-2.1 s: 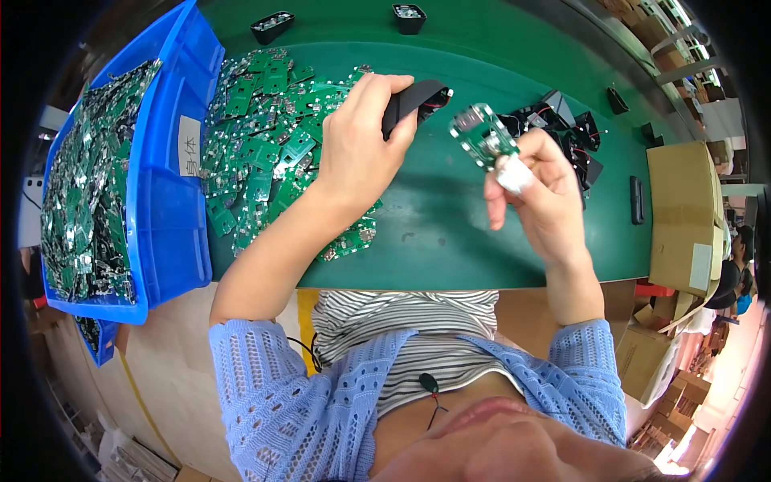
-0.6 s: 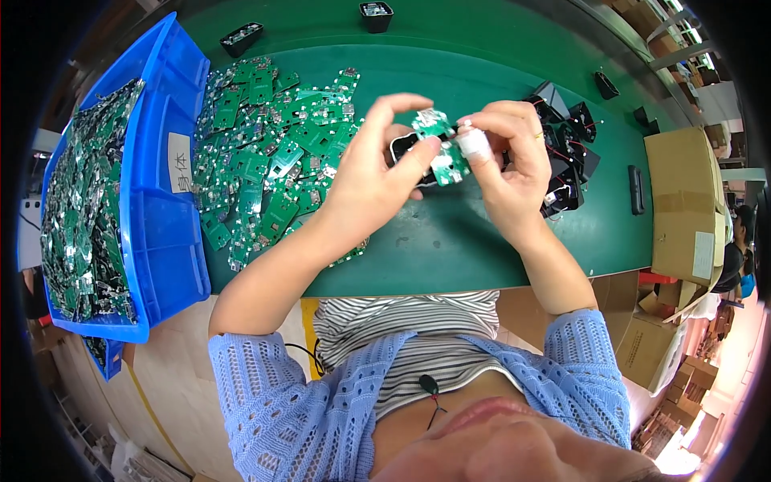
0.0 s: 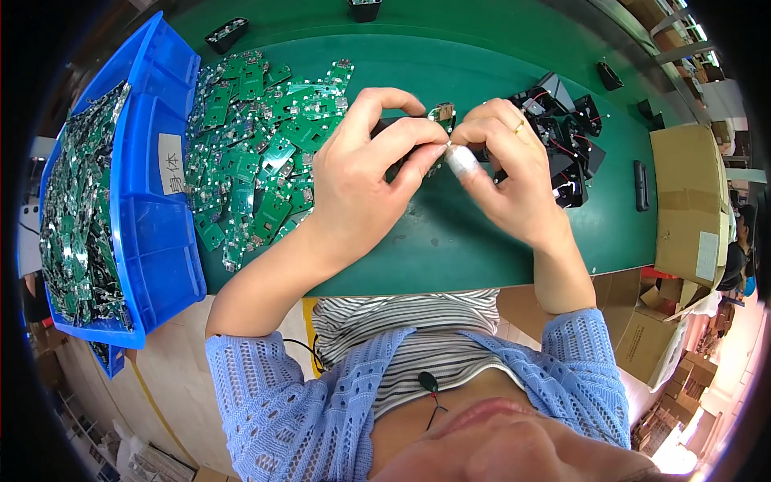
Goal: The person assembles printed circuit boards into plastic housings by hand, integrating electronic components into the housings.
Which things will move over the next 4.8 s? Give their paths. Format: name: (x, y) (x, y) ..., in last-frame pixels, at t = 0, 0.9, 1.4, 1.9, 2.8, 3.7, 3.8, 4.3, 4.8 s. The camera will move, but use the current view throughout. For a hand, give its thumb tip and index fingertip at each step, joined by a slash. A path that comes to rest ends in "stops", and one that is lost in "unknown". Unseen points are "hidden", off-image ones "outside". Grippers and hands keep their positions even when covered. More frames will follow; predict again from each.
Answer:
black plastic housing: (398, 142) (410, 151) (407, 142) (408, 142) (414, 135) (415, 137) (415, 137) (415, 138) (416, 144)
green circuit board: (441, 125) (441, 164) (438, 140) (438, 138) (443, 133) (438, 135) (440, 134) (440, 132) (445, 130)
left hand: (434, 147)/(437, 136) (436, 150)/(432, 139) (426, 142)/(426, 102) (429, 144)/(426, 99) (430, 142)/(432, 92) (427, 139)/(428, 94) (427, 139)/(429, 95) (427, 145)/(434, 95) (421, 147)/(437, 100)
right hand: (460, 157)/(462, 141) (457, 156)/(458, 139) (458, 160)/(463, 145) (456, 157)/(459, 142) (483, 142)/(460, 90) (459, 155)/(460, 138) stops

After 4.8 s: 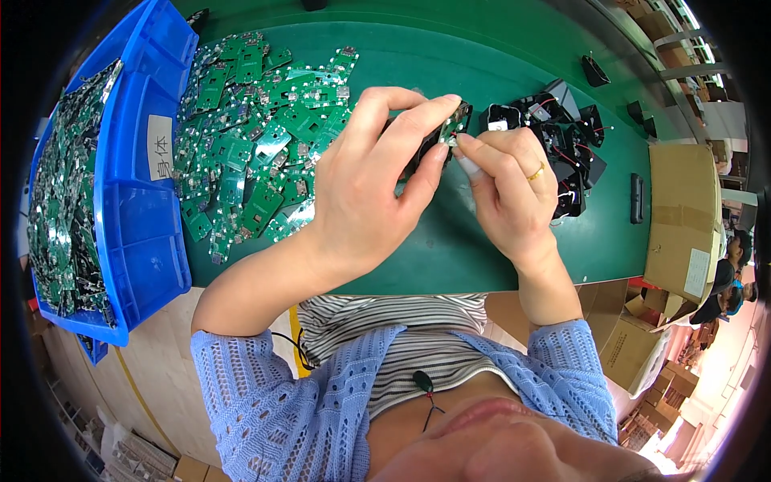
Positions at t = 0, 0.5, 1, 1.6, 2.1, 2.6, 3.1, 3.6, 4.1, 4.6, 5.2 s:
black plastic housing: (424, 142) (431, 130) (433, 135) (434, 133) (454, 141) (447, 128) (451, 136) (435, 139) (451, 4) outside outside
green circuit board: (454, 130) (461, 134) (462, 134) (422, 175) (480, 131) (470, 131) (463, 135) (438, 140) (451, 3) outside outside
black plastic housing: (594, 71) (594, 71) (594, 71) (594, 71) (594, 71) (594, 71) (594, 71) (594, 71) (594, 71) (552, 31) (404, 100)
left hand: (428, 145)/(450, 98) (445, 141)/(450, 88) (447, 142)/(452, 106) (436, 127)/(443, 123) (446, 139)/(451, 116) (462, 164)/(441, 120) (455, 158)/(437, 121) (436, 119)/(438, 98) outside (522, 27)/(492, 12) (390, 88)/(383, 68)
right hand: (468, 159)/(469, 137) (472, 151)/(496, 96) (458, 124)/(463, 109) (457, 175)/(457, 151) (481, 143)/(488, 135) (476, 141)/(486, 131) (467, 158)/(473, 143) (476, 152)/(493, 104) (596, 51)/(618, 40) (541, 53)/(568, 15) (476, 104)/(466, 76)

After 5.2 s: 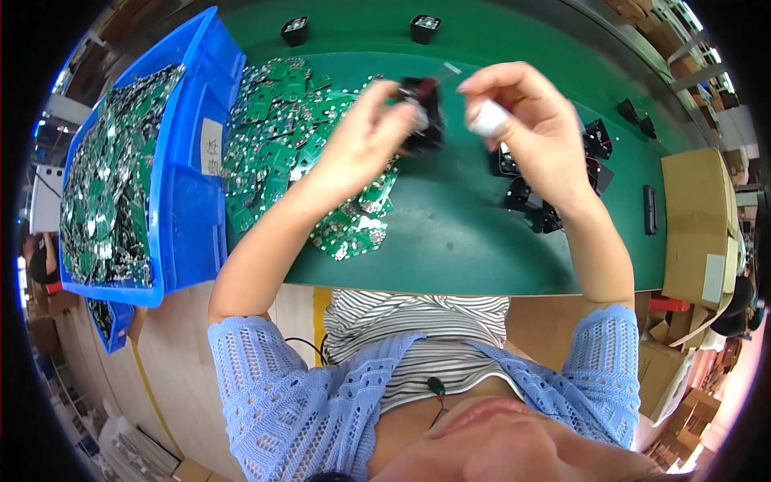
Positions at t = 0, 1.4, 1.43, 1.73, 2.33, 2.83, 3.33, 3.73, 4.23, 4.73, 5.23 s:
black plastic housing: (419, 114) (466, 152) (464, 146) (450, 138) (469, 167) (463, 160) (455, 152) (468, 167) (443, 161) (449, 153) (449, 176)
green circuit board: hidden hidden hidden (466, 102) (510, 116) (515, 129) (505, 140) (476, 149) (457, 145) (465, 142) (464, 166)
left hand: (411, 109)/(405, 93) (457, 132)/(464, 119) (460, 137)/(468, 125) (435, 119)/(452, 110) (464, 157)/(473, 136) (454, 151)/(460, 127) (449, 140)/(447, 124) (470, 150)/(467, 128) (450, 148)/(460, 114) (468, 159)/(471, 142) (465, 162)/(466, 154)
right hand: (476, 115)/(468, 95) (500, 123)/(488, 100) (498, 123)/(489, 98) (503, 133)/(484, 124) (519, 122)/(518, 104) (522, 126)/(504, 108) (516, 133)/(502, 116) (497, 142)/(518, 118) (475, 158)/(478, 146) (486, 169)/(490, 158) (480, 160)/(485, 148)

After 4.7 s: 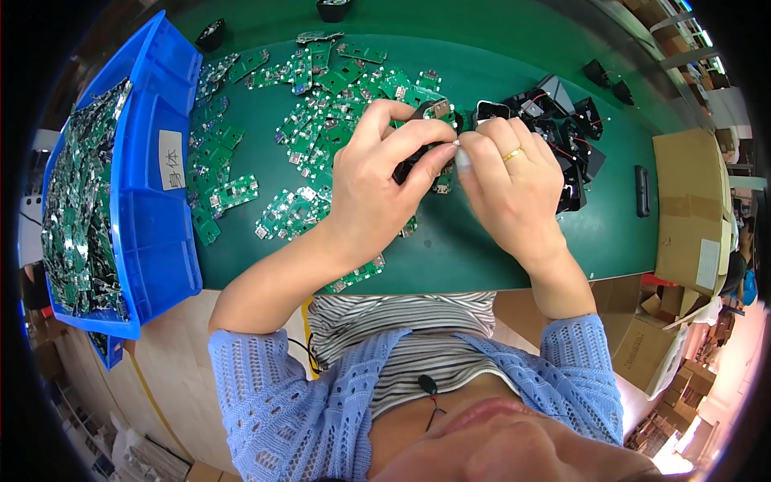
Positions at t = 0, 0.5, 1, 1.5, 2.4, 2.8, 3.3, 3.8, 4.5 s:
black plastic housing: (422, 145) (427, 170) (416, 150) (416, 148) (416, 162) (420, 170) (415, 164) (410, 154) (418, 163)
green circuit board: (441, 130) (443, 157) (450, 139) (449, 139) (447, 139) (448, 142) (437, 156) (429, 135) (443, 137)
left hand: (445, 148)/(448, 130) (442, 152)/(443, 143) (434, 155)/(437, 108) (426, 150)/(436, 100) (431, 169)/(446, 101) (420, 169)/(449, 106) (428, 177)/(437, 133) (425, 149)/(426, 103) (436, 159)/(446, 107)
right hand: (466, 158)/(470, 146) (460, 149)/(464, 136) (467, 165)/(469, 148) (464, 168)/(465, 147) (458, 168)/(462, 150) (464, 172)/(458, 154) (455, 176)/(450, 167) (455, 147)/(458, 96) (443, 137)/(449, 131)

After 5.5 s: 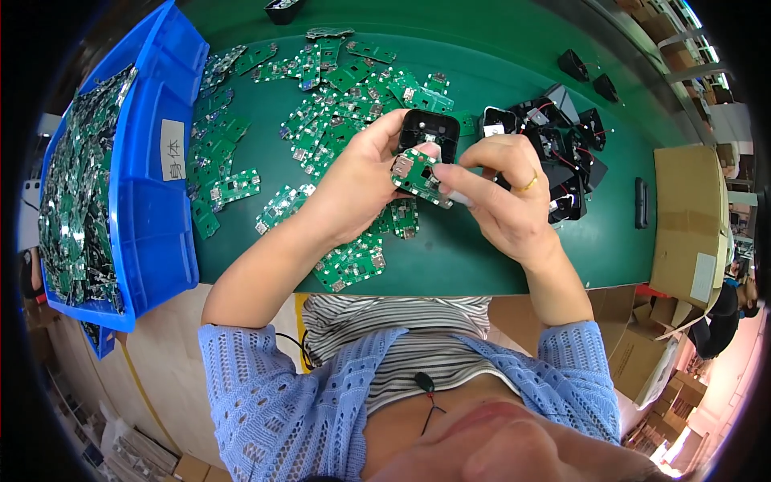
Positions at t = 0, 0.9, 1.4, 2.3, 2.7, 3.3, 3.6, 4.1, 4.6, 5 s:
black plastic housing: (429, 137) (451, 147) (439, 142) (406, 13) (394, 5) stops
green circuit board: (423, 178) (460, 146) (439, 142) (414, 7) outside stops
black plastic housing: (572, 65) (572, 65) (572, 65) (551, 50) (551, 54) (508, 37) (455, 75) (391, 63) (424, 111) (447, 142)
green circuit board: hidden hidden hidden (451, 124) (451, 124) (451, 124) (451, 124) (447, 124) (490, 110) (484, 120)
left hand: (442, 144)/(443, 125) (444, 149)/(445, 111) (434, 138)/(433, 115) outside (494, 15)/(478, 2) (525, 7)/(518, 25) (459, 76)/(453, 48) (376, 57)/(377, 46) (427, 94)/(443, 88) (452, 130)/(466, 114)
right hand: (457, 190)/(445, 167) (477, 158)/(474, 141) (470, 151)/(481, 105) (566, 49)/(564, 40) (556, 56)/(557, 46) (531, 51)/(519, 18) (497, 68)/(479, 44) (468, 138)/(458, 105) (510, 113)/(505, 91) (490, 128)/(473, 125)

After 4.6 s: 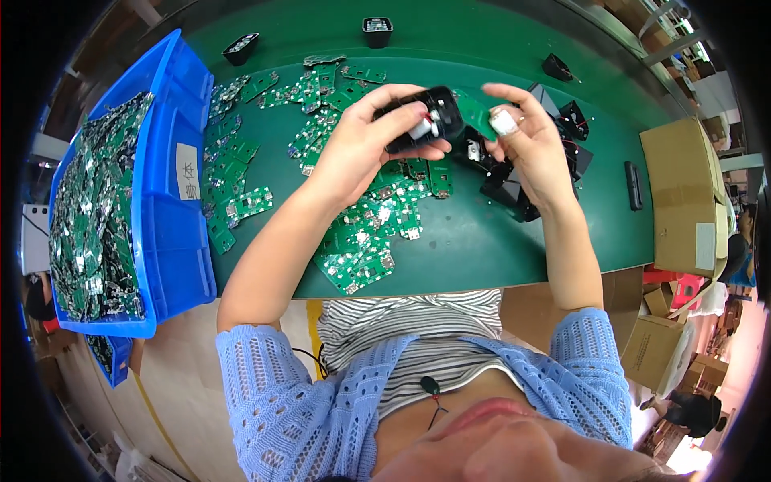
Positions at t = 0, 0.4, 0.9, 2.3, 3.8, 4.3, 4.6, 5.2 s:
black plastic housing: (419, 119) (440, 145) (425, 129) (437, 132) (436, 152) (424, 144) (424, 154) (429, 155)
green circuit board: (477, 114) (473, 124) (480, 150) (447, 133) (464, 156) (453, 151) (453, 153) (467, 171)
left hand: (420, 105)/(434, 100) (445, 134)/(456, 119) (426, 111)/(433, 115) (439, 123)/(434, 112) (455, 154)/(458, 128) (441, 155)/(441, 123) (437, 152)/(455, 131) (456, 149)/(452, 141)
right hand: (495, 115)/(489, 96) (479, 130)/(464, 130) (500, 153)/(494, 147) (466, 149)/(476, 139) (476, 149)/(479, 136) (473, 162)/(475, 149) (476, 153)/(473, 145) (471, 151)/(474, 140)

